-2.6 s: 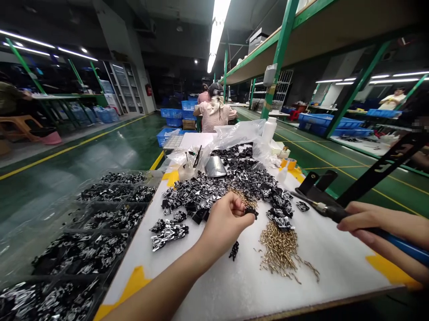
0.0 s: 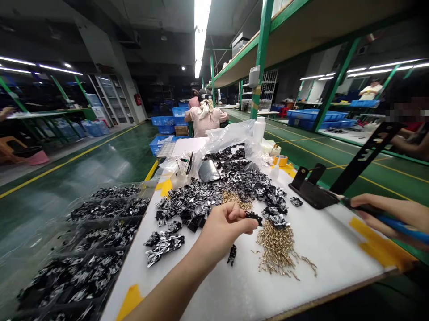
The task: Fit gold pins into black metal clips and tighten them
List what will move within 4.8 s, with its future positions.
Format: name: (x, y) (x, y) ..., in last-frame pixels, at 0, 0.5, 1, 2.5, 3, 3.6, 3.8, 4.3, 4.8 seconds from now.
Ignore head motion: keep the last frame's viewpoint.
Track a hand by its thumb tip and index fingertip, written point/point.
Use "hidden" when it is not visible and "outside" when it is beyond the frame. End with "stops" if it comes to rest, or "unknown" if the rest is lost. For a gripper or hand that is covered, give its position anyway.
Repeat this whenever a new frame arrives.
black metal clip: (253, 218) (246, 208) (251, 208) (230, 198) (241, 204) (243, 203) (242, 204) (244, 204) (242, 208)
left hand: (257, 223)/(230, 221) (249, 215)/(240, 209) (247, 214)/(247, 210) (235, 199)/(233, 195) (243, 206)/(240, 201) (243, 207)/(240, 201) (243, 208)/(242, 203) (247, 210)/(241, 206) (249, 210)/(242, 208)

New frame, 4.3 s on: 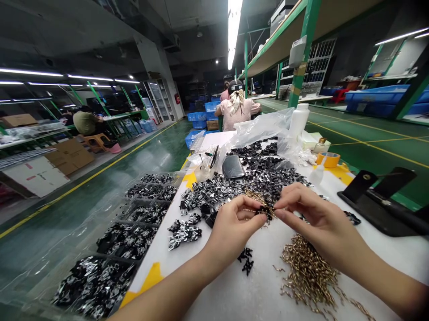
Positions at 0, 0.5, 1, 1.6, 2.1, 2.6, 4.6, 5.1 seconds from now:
blue-handled soldering iron: (417, 222) (417, 222) (417, 222) (417, 222) (417, 222) (417, 222) hidden (408, 256)
black metal clip: (266, 210) (263, 214) (262, 214) (262, 217) (265, 221) (268, 220) (265, 224) (264, 221)
left hand: (269, 217)/(262, 211) (271, 218)/(264, 214) (269, 217)/(267, 213) (266, 220)/(269, 217) (268, 217)/(272, 215) (268, 213)/(270, 212) (272, 232)/(260, 218) (271, 229)/(256, 215)
right hand: (279, 213)/(277, 212) (270, 213)/(272, 217) (271, 212)/(270, 215) (270, 216)/(276, 224) (274, 216)/(265, 217) (275, 211)/(272, 218) unknown

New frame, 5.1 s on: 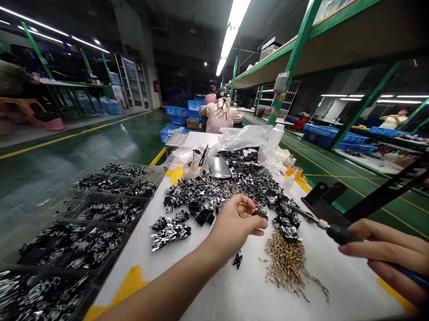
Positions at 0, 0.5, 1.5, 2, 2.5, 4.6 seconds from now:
blue-handled soldering iron: (352, 241) (335, 244) (336, 245) (338, 245) hidden (356, 218)
right hand: (365, 259)/(341, 251) (349, 260)/(327, 259) (352, 255)/(337, 261) (353, 254)/(338, 261) unknown

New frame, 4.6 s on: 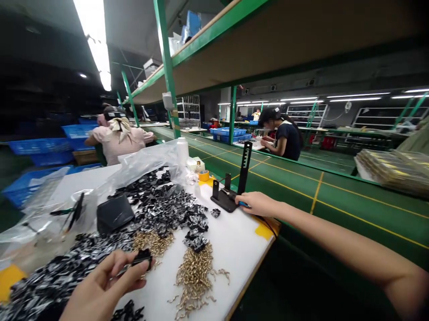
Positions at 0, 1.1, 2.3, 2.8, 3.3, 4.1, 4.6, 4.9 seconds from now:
right hand: (239, 209)/(237, 204) (153, 259)/(151, 264) (185, 227)/(187, 228) unknown

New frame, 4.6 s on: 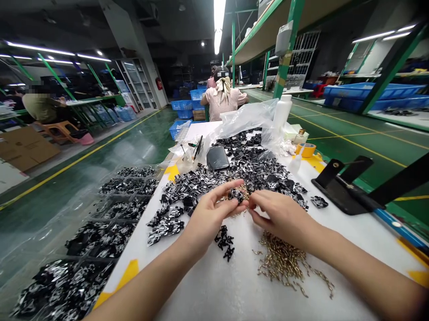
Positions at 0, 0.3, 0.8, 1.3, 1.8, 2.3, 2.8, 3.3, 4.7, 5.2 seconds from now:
black metal clip: (236, 194) (231, 190) (236, 197) (245, 215) (248, 220) (243, 222) (236, 228) (240, 226) (244, 204) (244, 206)
small gold pin: hidden (258, 193) (262, 194) (253, 202) (253, 204) (254, 211) (250, 216) (253, 206) (249, 200) hidden
left hand: (242, 199)/(243, 181) (237, 193)/(239, 182) (239, 194)/(246, 187) (247, 203)/(250, 199) (253, 211)/(253, 202) (248, 217)/(260, 213) (242, 223)/(248, 229) (250, 209)/(250, 208) (247, 215)/(250, 195) (247, 214)/(255, 194)
right hand: (252, 209)/(253, 214) (263, 192)/(256, 189) (263, 194)/(260, 191) (260, 199)/(259, 201) (255, 207)/(259, 210) (253, 210)/(257, 213) (251, 216)/(254, 221) (255, 205)/(260, 211) (256, 207)/(256, 210) (256, 205)/(255, 212)

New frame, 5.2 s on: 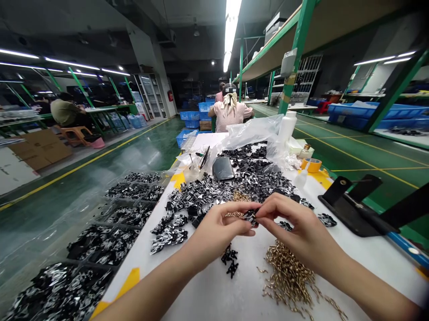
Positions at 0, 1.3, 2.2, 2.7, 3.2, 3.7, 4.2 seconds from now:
black metal clip: (251, 218) (258, 224) (259, 214) (257, 218) (255, 218) (246, 213) (251, 217)
left hand: (254, 226)/(263, 206) (259, 220)/(264, 208) (252, 222)/(259, 219) (250, 228)/(255, 239) (253, 225)/(260, 219) (242, 220)/(255, 211) (257, 222)/(255, 209)
right hand: (263, 217)/(262, 224) (264, 220)/(264, 219) (270, 221)/(265, 220) (272, 225)/(265, 226) (273, 226)/(264, 225) (279, 219)/(270, 212) (414, 243)/(367, 225)

